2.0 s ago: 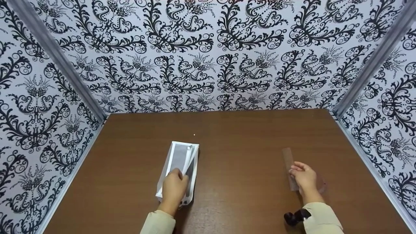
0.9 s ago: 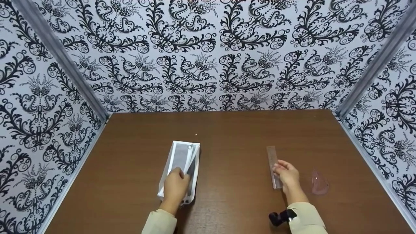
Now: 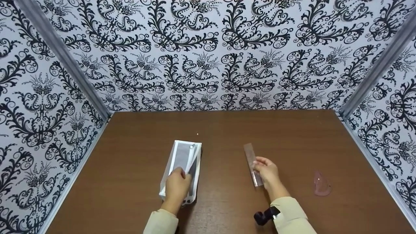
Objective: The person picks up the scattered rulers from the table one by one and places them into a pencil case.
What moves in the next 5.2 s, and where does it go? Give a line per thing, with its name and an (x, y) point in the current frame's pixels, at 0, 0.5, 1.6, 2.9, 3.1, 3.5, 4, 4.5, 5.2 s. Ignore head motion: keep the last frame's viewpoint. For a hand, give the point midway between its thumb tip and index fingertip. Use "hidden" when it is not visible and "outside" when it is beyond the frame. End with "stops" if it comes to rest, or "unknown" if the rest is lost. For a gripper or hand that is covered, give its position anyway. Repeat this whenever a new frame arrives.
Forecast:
clear straight ruler: (253, 165) (240, 164) (220, 166) (202, 172) (201, 173) (197, 173) hidden hidden hidden
right hand: (256, 164) (243, 164) (222, 166) (204, 169) (202, 169) (199, 169) (196, 168) (194, 168) (191, 171)

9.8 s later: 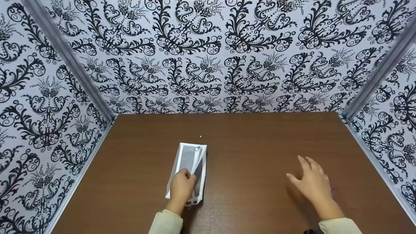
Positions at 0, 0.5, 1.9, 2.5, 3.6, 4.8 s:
pink transparent protractor: (333, 190) hidden (326, 185) (326, 185) (324, 184) (320, 184)
right hand: (295, 168) (307, 170) (329, 179) (329, 184) stops

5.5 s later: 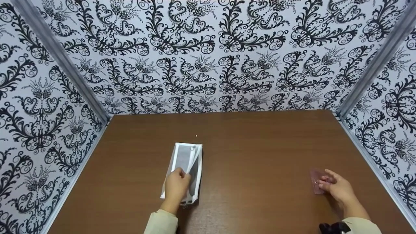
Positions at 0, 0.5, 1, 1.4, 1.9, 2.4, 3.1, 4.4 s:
pink transparent protractor: (318, 181) (311, 179) (300, 175) (292, 173) (283, 169) (272, 167) (259, 165) (230, 165)
right hand: (324, 180) (319, 177) (309, 173) (300, 171) (289, 169) (278, 166) (265, 164) (235, 164)

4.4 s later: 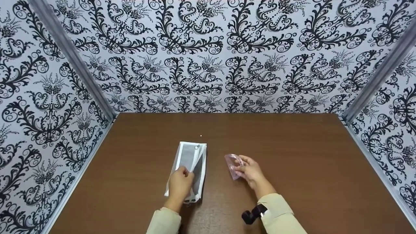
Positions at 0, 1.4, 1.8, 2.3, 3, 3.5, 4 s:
pink transparent protractor: (234, 166) (204, 169) (200, 170) (198, 170) hidden hidden hidden
right hand: (239, 165) (208, 166) (203, 167) (199, 166) stops

